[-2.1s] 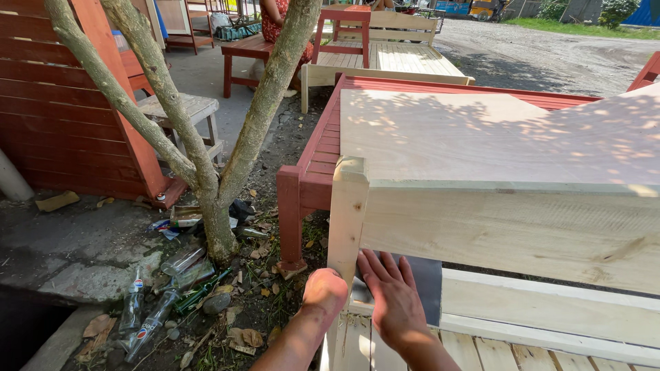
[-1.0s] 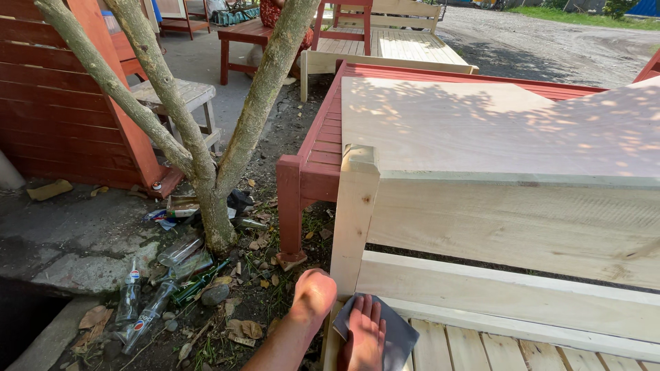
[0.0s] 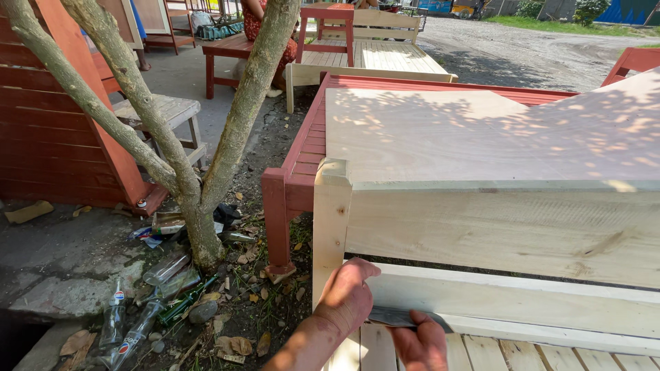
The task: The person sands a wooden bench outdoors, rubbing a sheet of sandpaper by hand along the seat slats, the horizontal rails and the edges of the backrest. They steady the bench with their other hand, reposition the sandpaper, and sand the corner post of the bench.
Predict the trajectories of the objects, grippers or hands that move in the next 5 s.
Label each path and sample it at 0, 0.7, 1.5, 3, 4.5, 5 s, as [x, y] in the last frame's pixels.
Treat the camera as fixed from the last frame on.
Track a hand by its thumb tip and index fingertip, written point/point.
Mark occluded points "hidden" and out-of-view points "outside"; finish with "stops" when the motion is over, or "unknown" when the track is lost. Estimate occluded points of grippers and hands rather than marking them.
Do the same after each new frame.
dark gray sandpaper sheet: [406, 317] [485, 323] [455, 314] [478, 302] [338, 175] [333, 175]
left hand: [357, 285]/[375, 270] [377, 296]/[396, 268] [434, 294]/[438, 270] [460, 302]/[435, 274] [356, 203]/[354, 178] [355, 205]/[352, 186]
right hand: [413, 311]/[403, 295] [492, 315]/[476, 302] [446, 299]/[430, 289] [488, 333]/[470, 305] [381, 183]/[382, 197] [381, 183]/[382, 197]

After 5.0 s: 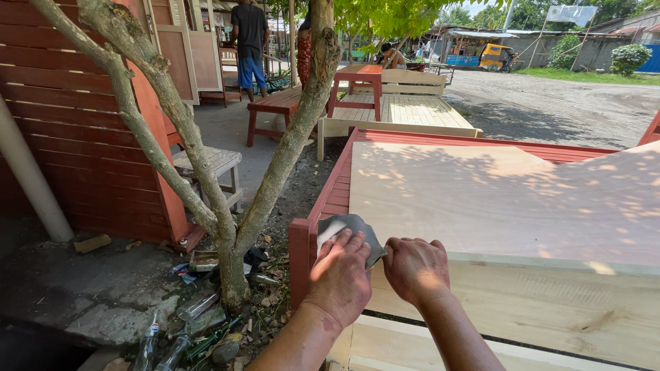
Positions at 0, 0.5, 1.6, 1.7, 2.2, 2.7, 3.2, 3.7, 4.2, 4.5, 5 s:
dark gray sandpaper sheet: [349, 239] [349, 244] [338, 239] [343, 219] [344, 217] [340, 218] [353, 219] [354, 224] [353, 228] [346, 220] [340, 216]
left hand: [365, 267]/[365, 249] [364, 276]/[359, 244] [337, 243]/[349, 254] [343, 222]/[350, 241] [342, 215]/[354, 236] [338, 218]/[351, 233] [366, 228]/[362, 219] [373, 245]/[372, 231] [369, 252]/[369, 238] [361, 238]/[358, 225] [353, 256]/[353, 219]
right hand: [389, 249]/[391, 260] [390, 257]/[392, 263] [344, 276]/[368, 263] [344, 278]/[369, 265] [341, 277]/[367, 264] [343, 279]/[370, 265] [351, 281]/[367, 265] [371, 288]/[397, 267] [373, 288]/[397, 270] [374, 289]/[394, 271] [374, 289]/[391, 269]

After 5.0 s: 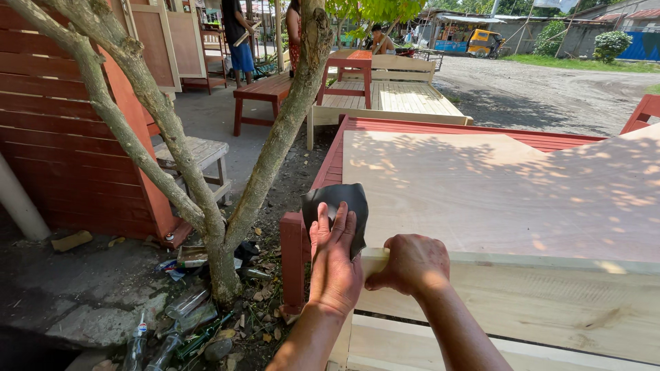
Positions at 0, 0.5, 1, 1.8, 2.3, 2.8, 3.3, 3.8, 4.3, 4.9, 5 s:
dark gray sandpaper sheet: [336, 214] [338, 220] [346, 240] [332, 221] [332, 220] [327, 229] [330, 240] [330, 242] [328, 281] [326, 288] [320, 326]
left hand: [350, 256]/[349, 217] [346, 255]/[350, 219] [355, 279]/[355, 237] [325, 238]/[347, 247] [323, 235]/[352, 245] [323, 244]/[347, 250] [338, 266]/[332, 251] [346, 274]/[331, 252] [340, 304]/[344, 291] [333, 304]/[352, 317] [322, 318]/[336, 321]
right hand: [374, 290]/[390, 268] [371, 292]/[385, 257] [366, 288]/[379, 256] [354, 297]/[366, 260] [354, 296]/[366, 262] [354, 295]/[366, 261] [350, 282]/[367, 259] [352, 276]/[368, 257] [334, 284]/[365, 244] [355, 241]/[362, 239] [357, 240]/[361, 238]

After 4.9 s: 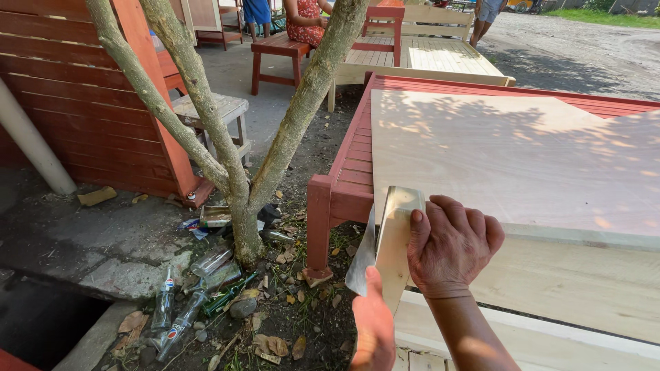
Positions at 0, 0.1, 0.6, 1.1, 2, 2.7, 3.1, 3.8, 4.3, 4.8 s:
dark gray sandpaper sheet: [363, 258] [355, 296] [361, 283] [366, 262] [181, 351] [49, 296] [367, 249] [394, 258] [396, 174] [464, 199]
left hand: [372, 275]/[391, 290] [359, 289]/[372, 293] [366, 284]/[378, 288] [369, 264]/[381, 264] [186, 353]/[193, 363] [55, 299]/[69, 311] [356, 265]/[367, 271] [385, 257]/[403, 262] [402, 194]/[416, 166] [448, 200]/[450, 214]
right hand: [416, 208]/[423, 205] [421, 207]/[422, 205] [426, 209]/[427, 210] [431, 218]/[429, 212] [317, 262]/[329, 232] [254, 253]/[259, 234] [326, 220]/[339, 206] [393, 199]/[409, 197] [403, 225]/[454, 211] [403, 219]/[440, 200]

